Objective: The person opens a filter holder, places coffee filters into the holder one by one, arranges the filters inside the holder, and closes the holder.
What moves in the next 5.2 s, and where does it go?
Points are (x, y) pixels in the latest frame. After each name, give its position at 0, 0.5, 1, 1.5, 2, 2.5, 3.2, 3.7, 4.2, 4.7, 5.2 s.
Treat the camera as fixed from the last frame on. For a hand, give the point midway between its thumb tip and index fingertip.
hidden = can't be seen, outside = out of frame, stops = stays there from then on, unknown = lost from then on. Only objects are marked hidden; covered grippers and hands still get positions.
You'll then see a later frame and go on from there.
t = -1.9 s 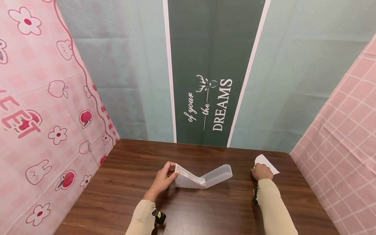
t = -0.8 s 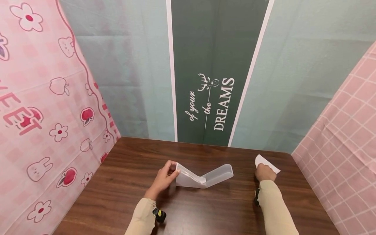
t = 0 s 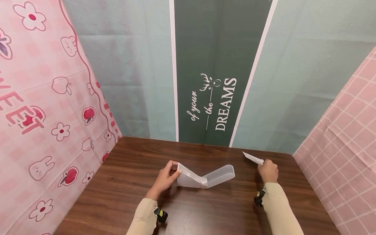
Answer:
white paper coffee filter: (254, 159) (252, 158) (254, 159) (252, 160) (251, 160) (249, 161) (242, 157) (237, 156) (231, 154) (225, 154) (219, 153)
right hand: (270, 168) (269, 165) (269, 162) (268, 163) (269, 162) (268, 164) (261, 163) (257, 161) (252, 159) (246, 159) (239, 158)

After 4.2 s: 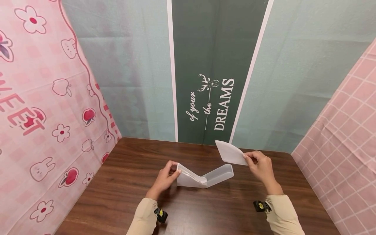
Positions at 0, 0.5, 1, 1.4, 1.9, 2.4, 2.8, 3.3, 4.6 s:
white paper coffee filter: (230, 153) (224, 153) (218, 153) (211, 156) (206, 159) (200, 162) (198, 161) (192, 164) (191, 171)
right hand: (250, 158) (244, 158) (238, 157) (231, 160) (224, 162) (218, 162) (214, 163) (209, 164) (208, 169)

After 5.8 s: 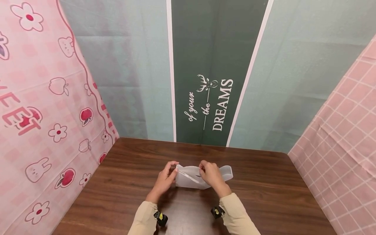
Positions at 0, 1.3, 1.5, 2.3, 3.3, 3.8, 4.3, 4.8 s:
left hand: (181, 168) (181, 169) (181, 168) (181, 171) (178, 175) (180, 175) (182, 176) (182, 176)
right hand: (204, 172) (203, 178) (203, 178) (204, 176) (224, 170) (229, 171) stops

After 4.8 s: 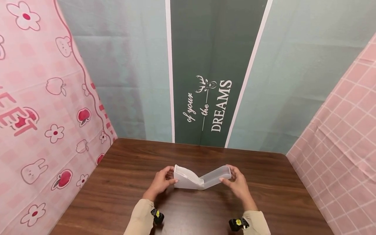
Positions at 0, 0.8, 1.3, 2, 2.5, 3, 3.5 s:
translucent hinged plastic filter holder: (194, 183) (194, 183) (193, 182) (189, 179) (187, 178) (186, 178) hidden
right hand: (228, 175) (221, 175) (211, 177) (201, 178) (195, 179) (193, 179) unknown

